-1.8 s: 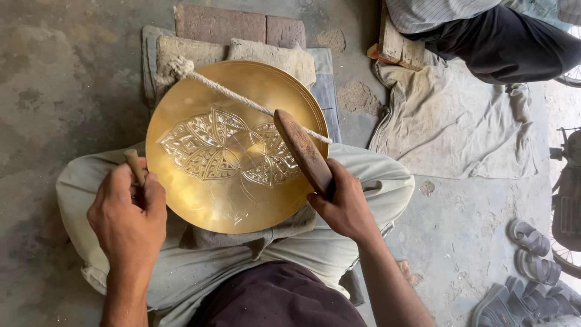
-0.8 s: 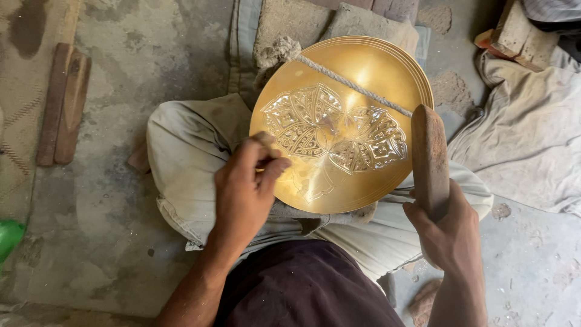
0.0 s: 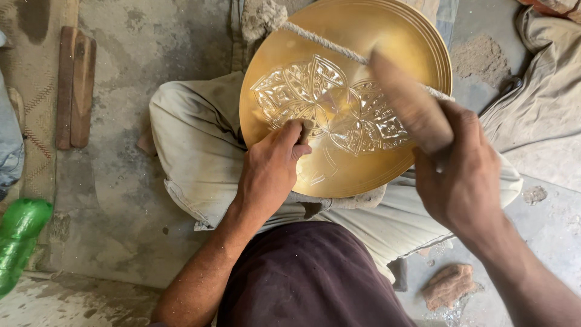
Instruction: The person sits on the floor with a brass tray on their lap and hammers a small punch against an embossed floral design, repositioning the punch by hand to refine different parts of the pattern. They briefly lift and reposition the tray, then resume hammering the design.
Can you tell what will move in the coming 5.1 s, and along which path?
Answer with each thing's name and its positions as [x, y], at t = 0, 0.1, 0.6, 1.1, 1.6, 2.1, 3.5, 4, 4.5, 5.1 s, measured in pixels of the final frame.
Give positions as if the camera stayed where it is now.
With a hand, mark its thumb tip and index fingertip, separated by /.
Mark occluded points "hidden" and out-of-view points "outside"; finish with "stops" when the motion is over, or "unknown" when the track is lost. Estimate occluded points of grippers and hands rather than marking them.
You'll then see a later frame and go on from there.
small metal punch: [305, 132] [304, 131] [301, 134] [292, 141] [284, 149] [284, 160] [288, 154] [292, 157] [299, 154] [175, 164]
flat wooden mallet stick: [422, 114] [427, 141] [426, 126] [407, 117] [384, 116] [368, 124] [378, 116] [376, 116] [384, 113] [497, 175]
left hand: [306, 145]/[304, 128] [305, 144]/[301, 127] [304, 146]/[297, 130] [304, 150]/[289, 140] [299, 154]/[281, 153] [299, 157]/[280, 161] [307, 161]/[286, 159] [309, 164]/[288, 162] [314, 167]/[295, 162] [201, 162]/[183, 160]
right hand: [436, 139]/[428, 108] [436, 132]/[426, 105] [418, 114]/[411, 89] [418, 109]/[399, 83] [392, 119]/[374, 87] [378, 124]/[359, 89] [400, 118]/[380, 90] [397, 117]/[377, 90] [407, 110]/[387, 83] [460, 187]/[477, 182]

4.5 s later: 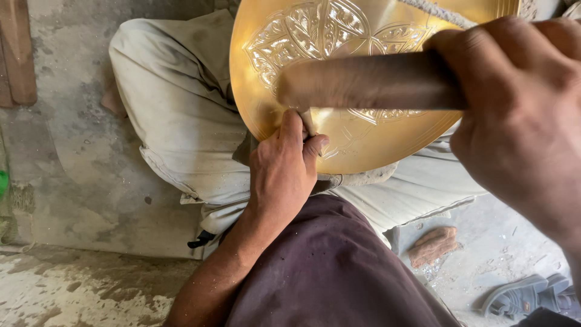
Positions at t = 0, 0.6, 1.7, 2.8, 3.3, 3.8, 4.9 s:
small metal punch: [309, 124] [154, 138] [354, 67] [371, 57] [369, 60] [356, 67] [343, 90]
flat wooden mallet stick: [438, 80] [526, 152] [482, 193] outside outside [504, 5] [452, 30]
left hand: [326, 140]/[304, 133] [190, 136]/[165, 132] [359, 86]/[352, 57] [370, 79]/[369, 55] [369, 83]/[365, 59] [367, 86]/[358, 63] [358, 101]/[341, 96]
right hand: [469, 77]/[454, 37] [481, 164]/[498, 157] [468, 179]/[471, 178] [502, 78]/[544, 14] [506, 69]/[563, 2] [511, 64]/[559, 5] [499, 63]/[485, 26]

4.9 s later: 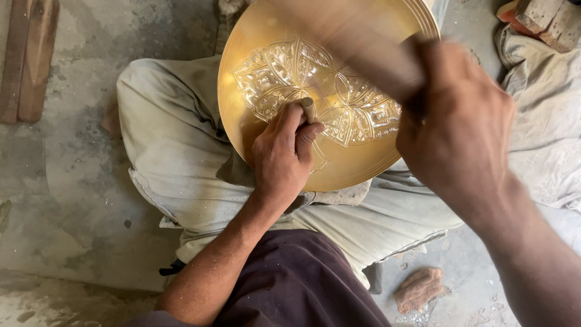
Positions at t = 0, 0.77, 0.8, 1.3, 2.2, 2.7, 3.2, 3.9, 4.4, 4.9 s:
small metal punch: [310, 113] [303, 124] [304, 131] hidden hidden hidden [296, 109] [309, 111] [309, 116] [307, 119]
flat wooden mallet stick: [386, 65] [374, 91] [408, 111] [407, 119] [391, 126] [399, 132] [466, 100] [434, 79] [438, 96] [467, 64]
left hand: [323, 122]/[309, 118] [321, 132]/[308, 131] [321, 133]/[308, 131] [322, 138]/[309, 135] [324, 149]/[311, 148] [326, 151]/[313, 151] [310, 120]/[295, 93] [321, 120]/[310, 116] [321, 122]/[308, 115] [319, 128]/[307, 120]
right hand: [423, 91]/[407, 62] [403, 95]/[400, 67] [399, 95]/[394, 76] [398, 102]/[391, 87] [400, 118]/[393, 99] [406, 119]/[402, 114] [447, 140]/[488, 99] [464, 103]/[445, 73] [469, 107]/[449, 67] [462, 106]/[462, 51]

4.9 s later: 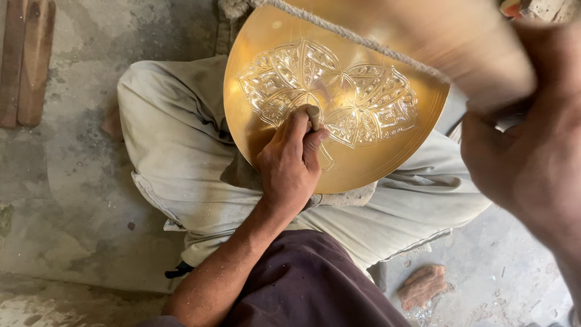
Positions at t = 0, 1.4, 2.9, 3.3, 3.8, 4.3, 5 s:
small metal punch: [314, 120] [310, 140] [206, 96] [335, 102] [333, 100] [333, 102] [332, 113]
flat wooden mallet stick: [481, 64] [435, 103] [453, 194] [436, 204] [509, 108] [481, 115] [440, 139]
left hand: [326, 129]/[314, 121] [327, 142]/[312, 140] [242, 104]/[223, 99] [337, 123]/[341, 92] [336, 120]/[338, 94] [338, 122]/[337, 98] [335, 130]/[342, 105]
right hand: [474, 106]/[476, 50] [462, 109]/[444, 68] [413, 206]/[433, 203] [402, 215]/[426, 211] [440, 142]/[466, 123] [463, 141]/[474, 116] [431, 157]/[454, 135]

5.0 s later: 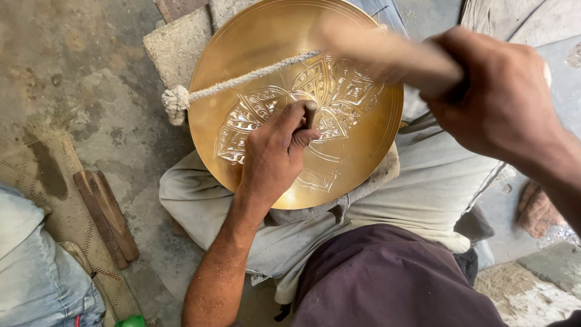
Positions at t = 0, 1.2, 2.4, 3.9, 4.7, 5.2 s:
small metal punch: [310, 116] [317, 128] [321, 136] [314, 126] [320, 125] [322, 127]
flat wooden mallet stick: [422, 68] [450, 75] [465, 94] [465, 95] [438, 121] [424, 120]
left hand: [321, 128]/[312, 104] [319, 142]/[316, 119] [311, 149]/[318, 129] [324, 137]/[314, 117] [321, 137]/[318, 119] [321, 141]/[319, 125]
right hand: [427, 90]/[433, 56] [424, 117]/[427, 78] [433, 140]/[435, 124] [426, 134]/[457, 113] [429, 123]/[448, 104] [418, 124]/[435, 104]

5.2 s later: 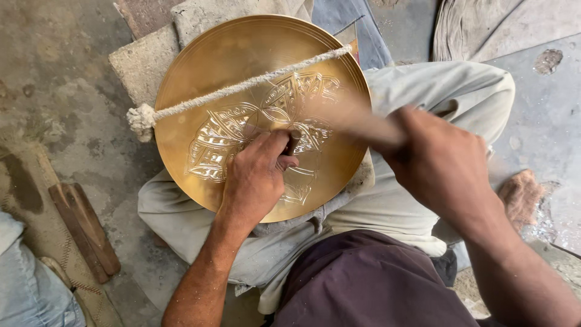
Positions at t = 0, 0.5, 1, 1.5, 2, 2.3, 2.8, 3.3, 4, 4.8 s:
small metal punch: [292, 143] [291, 149] [291, 151] [292, 160] [295, 164] [291, 161] [330, 145] [330, 147] [326, 149] [318, 148]
flat wooden mallet stick: [390, 136] [391, 127] [390, 129] [382, 150] [372, 163] [387, 167] [468, 156] [421, 139] [415, 133] [429, 106]
left hand: [292, 156]/[289, 141] [287, 162]/[286, 146] [291, 165]/[288, 148] [285, 170]/[291, 154] [282, 174]/[294, 155] [290, 168]/[293, 152] [323, 162]/[331, 135] [324, 163]/[330, 139] [323, 162]/[327, 139] [318, 166]/[315, 142]
right hand: [386, 140]/[401, 120] [379, 139]/[394, 127] [383, 143]/[395, 131] [381, 161]/[395, 142] [371, 173]/[394, 158] [382, 175]/[402, 161] [433, 176]/[455, 144] [427, 159]/[441, 130] [442, 148]/[438, 119] [437, 137]/[433, 116]

